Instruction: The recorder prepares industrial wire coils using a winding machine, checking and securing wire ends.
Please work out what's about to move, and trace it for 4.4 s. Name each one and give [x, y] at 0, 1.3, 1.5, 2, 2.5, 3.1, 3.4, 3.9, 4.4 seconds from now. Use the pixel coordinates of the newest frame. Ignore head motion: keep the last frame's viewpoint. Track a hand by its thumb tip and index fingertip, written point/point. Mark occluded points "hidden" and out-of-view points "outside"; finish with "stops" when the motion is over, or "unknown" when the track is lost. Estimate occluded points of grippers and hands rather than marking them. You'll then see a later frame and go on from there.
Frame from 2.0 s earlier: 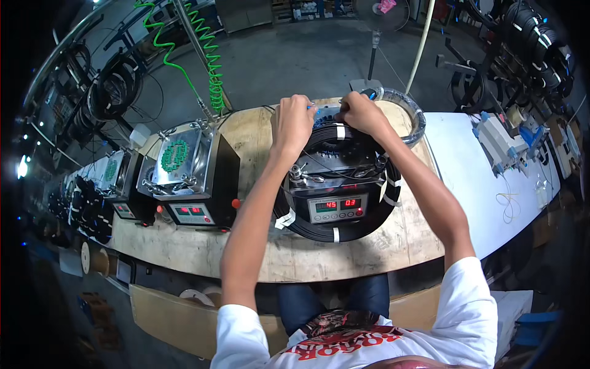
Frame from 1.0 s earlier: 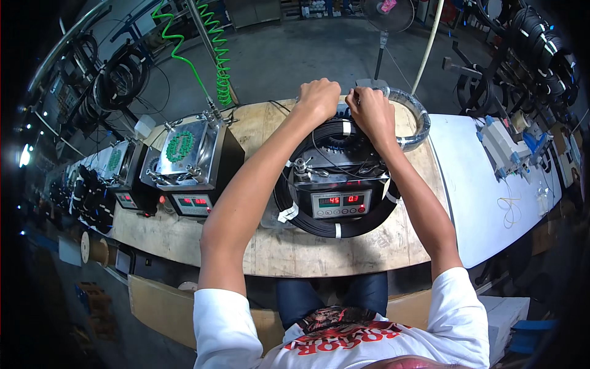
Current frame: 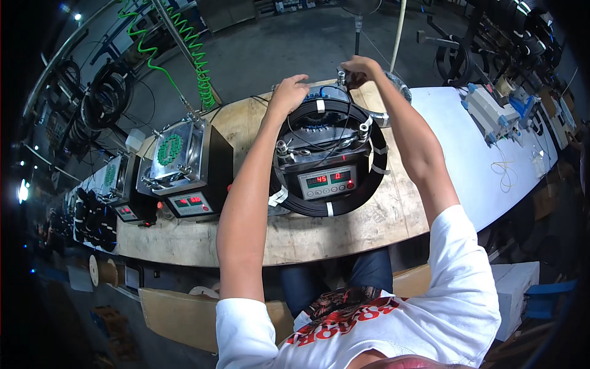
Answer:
black cable coil with white tape: [327, 157] [327, 157] [316, 158] stops
metal clamp post with lever: hidden [283, 92] [277, 94] [275, 90] [274, 91] [270, 98] stops
left hand: [306, 89]/[304, 78] [285, 62]/[284, 68] [285, 69]/[280, 71] [269, 82]/[271, 88] [265, 87]/[265, 89] [251, 125]/[253, 123] [269, 161]/[259, 151] [304, 150]/[260, 133] [290, 166]/[264, 163]
right hand: [340, 69]/[346, 76] [348, 75]/[348, 65] [355, 98]/[352, 93] [361, 98]/[355, 97] [360, 101]/[356, 99] [379, 100]/[371, 96] [376, 130]/[370, 115] [333, 143]/[366, 115] [337, 144]/[367, 117]

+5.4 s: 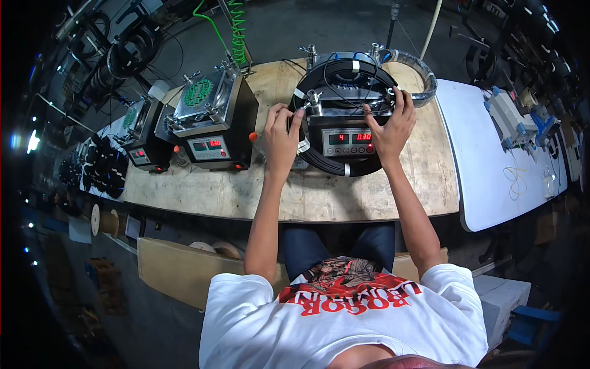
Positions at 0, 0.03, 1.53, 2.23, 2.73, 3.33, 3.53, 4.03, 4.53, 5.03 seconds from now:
left hand: [301, 113]/[291, 113] [301, 113]/[291, 114] [297, 109]/[294, 112] [297, 109]/[294, 111] [301, 104]/[297, 106] [299, 106]/[295, 108] [283, 100]/[285, 98] [287, 104]/[286, 110] [283, 104]/[280, 103] [304, 113]/[296, 109]
right hand: [368, 108]/[398, 88] [368, 108]/[398, 88] [401, 111]/[403, 106] [402, 104]/[404, 103] [389, 124]/[403, 114] [366, 146]/[373, 133] [374, 143]/[380, 135] [410, 101]/[401, 106] [411, 103]/[413, 97] [396, 104]/[401, 106]

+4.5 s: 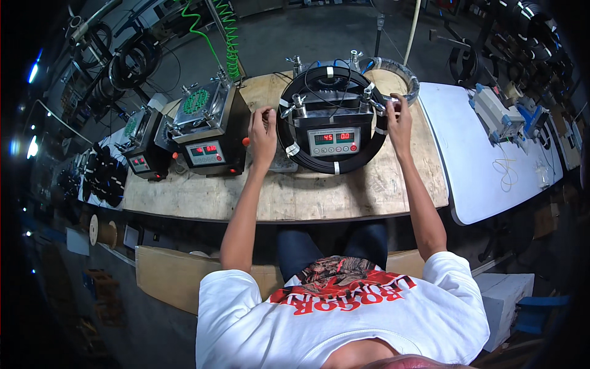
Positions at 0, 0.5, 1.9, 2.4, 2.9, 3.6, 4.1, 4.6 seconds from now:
left hand: [270, 109]/[268, 109] [289, 116]/[282, 113] [293, 59]/[285, 60] [294, 61]/[292, 62] [295, 60]/[294, 61] [298, 65]/[295, 56] [295, 61]/[293, 51] [297, 57]/[297, 49]
right hand: [389, 102]/[391, 96] [374, 103]/[380, 105] [363, 50]/[365, 46] [360, 48]/[358, 54] [360, 48]/[365, 50] [361, 47]/[357, 47] [353, 44]/[349, 44] [349, 46]/[352, 49]

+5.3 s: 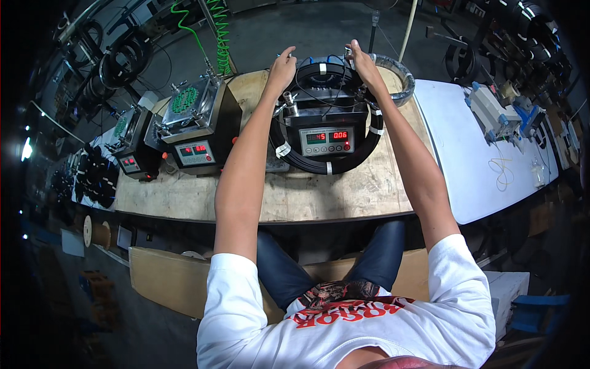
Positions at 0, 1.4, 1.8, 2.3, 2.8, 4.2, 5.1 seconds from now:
left hand: [293, 57]/[295, 51] [296, 60]/[296, 53] [295, 59]/[296, 56] [294, 60]/[296, 57] [293, 59]/[296, 57] [282, 57]/[291, 64] [283, 51]/[298, 68]
right hand: [354, 40]/[348, 47] [352, 43]/[346, 48] [357, 43]/[347, 47] [357, 42]/[349, 49] [358, 43]/[348, 49] [364, 44]/[355, 51] [361, 46]/[353, 64]

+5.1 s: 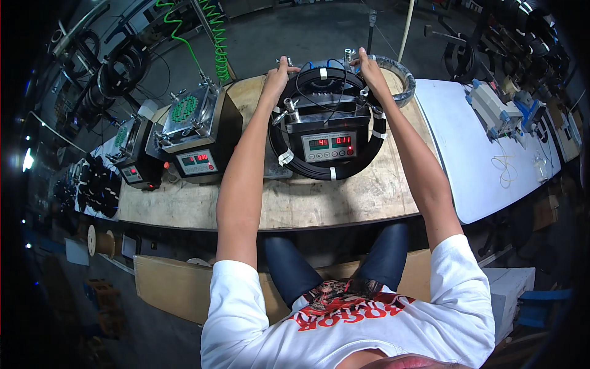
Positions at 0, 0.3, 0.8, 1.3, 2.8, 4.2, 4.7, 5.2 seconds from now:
right hand: [361, 48]/[353, 66] [358, 49]/[351, 62] [356, 50]/[349, 66] [349, 51]/[346, 64] [353, 51]/[346, 64] [361, 49]/[349, 60] stops

